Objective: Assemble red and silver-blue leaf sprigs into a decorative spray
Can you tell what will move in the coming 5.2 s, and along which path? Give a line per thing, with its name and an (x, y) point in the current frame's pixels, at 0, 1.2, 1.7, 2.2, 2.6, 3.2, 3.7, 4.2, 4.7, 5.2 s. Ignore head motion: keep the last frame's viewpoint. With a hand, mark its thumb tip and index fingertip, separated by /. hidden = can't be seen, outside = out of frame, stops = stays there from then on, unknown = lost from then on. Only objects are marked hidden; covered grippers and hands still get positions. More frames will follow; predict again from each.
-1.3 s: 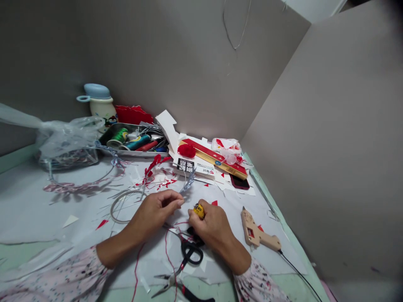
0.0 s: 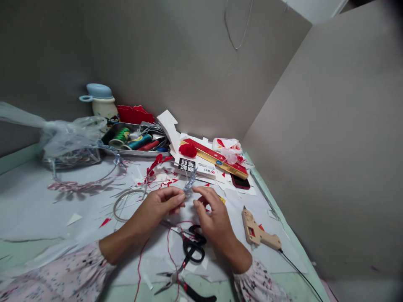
headband with red and silver-blue leaves: (190, 182) (190, 182) (190, 182) (165, 174) (193, 204) (199, 205) (199, 205) (199, 209) (200, 203) (201, 198)
thin silver ribbon strip: (187, 195) (186, 200) (216, 181) (212, 175) (207, 183) (208, 186) (208, 184) (212, 187) (216, 181) (215, 182)
left hand: (188, 197)/(185, 203) (186, 197)/(187, 200) (192, 194)/(183, 181) (169, 184)/(167, 178) (197, 221)/(200, 203) (201, 209)/(200, 208) (203, 207)/(202, 213) (206, 211)/(200, 219) (200, 215)/(200, 194) (203, 210)/(214, 202)
right hand: (199, 203)/(192, 189) (183, 206)/(183, 204) (238, 176)/(234, 176) (222, 177)/(217, 181) (213, 179)/(211, 191) (212, 181)/(209, 190) (218, 177)/(204, 192) (200, 199)/(209, 208) (207, 188)/(217, 202) (206, 189)/(213, 201)

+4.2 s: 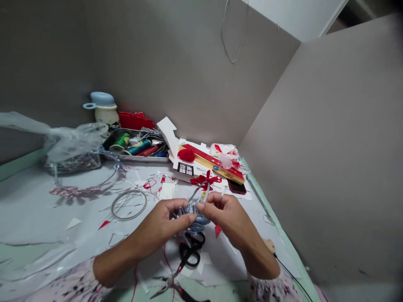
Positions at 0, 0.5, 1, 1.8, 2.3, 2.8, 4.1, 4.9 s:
headband with red and silver-blue leaves: (195, 214) (196, 208) (198, 204) (198, 206) (197, 206) (196, 206) (197, 204) (191, 193)
thin silver ribbon strip: (207, 193) (211, 187) (210, 188) (212, 187) (211, 188) (209, 188) (210, 188) (220, 229)
left hand: (201, 216)/(196, 223) (196, 219)/(195, 200) (199, 215)/(209, 207) (198, 210)/(200, 210) (199, 210)/(197, 214) (199, 208)/(195, 213) (200, 206)/(197, 213) (191, 194)/(189, 203)
right hand: (196, 204)/(204, 213) (203, 194)/(212, 207) (202, 195)/(208, 207) (203, 193)/(210, 206) (201, 195)/(208, 206) (200, 197)/(205, 205) (202, 196)/(205, 203) (200, 208)/(200, 214)

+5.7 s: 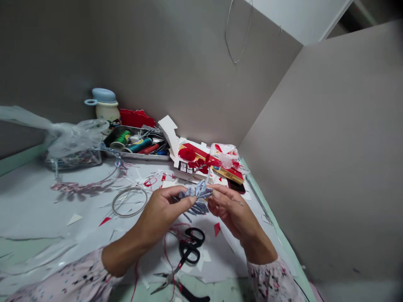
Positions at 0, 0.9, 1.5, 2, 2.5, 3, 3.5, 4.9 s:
headband with red and silver-blue leaves: (198, 196) (200, 204) (200, 202) (199, 200) (196, 198) (191, 187) (189, 184) (192, 190)
thin silver ribbon strip: (208, 179) (215, 185) (212, 183) (212, 181) (210, 181) (202, 192) (200, 196) (203, 195)
left hand: (198, 198)/(197, 204) (199, 213)/(204, 203) (202, 205)/(201, 207) (199, 200)/(196, 209) (197, 198)/(192, 206) (189, 189)/(188, 193) (187, 185)/(185, 187) (192, 190)/(194, 190)
right hand: (212, 193)/(204, 193) (206, 198)/(208, 202) (205, 198)/(202, 199) (201, 197)/(200, 197) (204, 199)/(200, 194) (206, 194)/(201, 192) (208, 201)/(203, 207) (212, 200)/(205, 202)

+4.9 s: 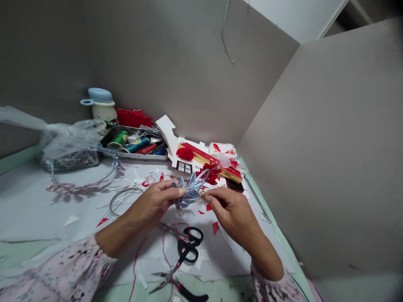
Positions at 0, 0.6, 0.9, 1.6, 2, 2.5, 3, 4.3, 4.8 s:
headband with red and silver-blue leaves: (190, 190) (192, 193) (192, 198) (195, 224) (199, 239) (204, 264) (197, 237) (168, 171) (176, 170)
thin silver ribbon strip: (200, 194) (203, 197) (205, 201) (199, 216) (200, 224) (211, 237) (204, 216) hidden (205, 184)
left hand: (190, 189)/(191, 189) (191, 193)/(189, 199) (191, 198)/(189, 204) (190, 226)/(185, 235) (191, 241)/(189, 251) (198, 269)/(196, 274) (190, 240)/(188, 240) (164, 169)/(163, 167) (173, 173)/(172, 173)
right hand: (210, 199)/(203, 201) (210, 201)/(204, 202) (213, 205)/(207, 206) (205, 210)/(200, 214) (204, 218)/(200, 222) (217, 220)/(212, 220) (211, 207)/(205, 207) (203, 198)/(204, 193) (218, 191)/(215, 195)

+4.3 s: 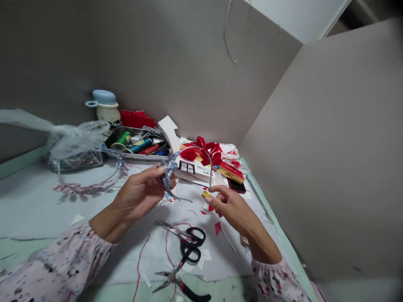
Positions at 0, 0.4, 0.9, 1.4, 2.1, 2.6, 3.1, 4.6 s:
headband with red and silver-blue leaves: (171, 172) (179, 171) (181, 176) (184, 191) (202, 257) (206, 301) (213, 259) (173, 171)
thin silver ribbon strip: hidden (207, 185) (209, 194) (203, 204) (214, 219) (218, 253) hidden (216, 187)
left hand: (167, 170)/(167, 168) (176, 174)/(175, 174) (182, 181)/(178, 188) (180, 198)/(178, 204) (183, 263)/(190, 273) outside (202, 267)/(200, 266) (172, 174)/(168, 183)
right hand: (206, 199)/(207, 194) (220, 192)/(217, 196) (228, 201)/(226, 208) (222, 213)/(216, 218) (219, 201)/(213, 201) (223, 210)/(219, 211) unknown

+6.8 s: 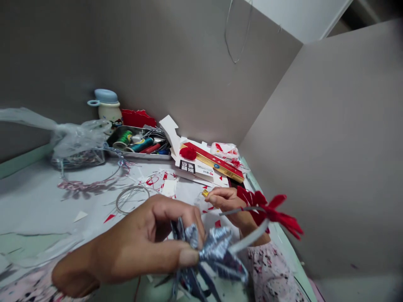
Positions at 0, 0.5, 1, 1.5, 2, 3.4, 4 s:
headband with red and silver-blue leaves: (211, 251) (178, 174) (179, 172) (190, 182) (192, 187) (186, 202) (180, 227)
thin silver ribbon strip: hidden (192, 195) (209, 190) (207, 191) (204, 191) (190, 212) (183, 225)
left hand: (201, 263)/(195, 265) (177, 171)/(179, 167) (177, 172)/(176, 176) (190, 185)/(186, 192) (191, 189)/(186, 197) (175, 211)/(186, 208) (172, 227)/(178, 231)

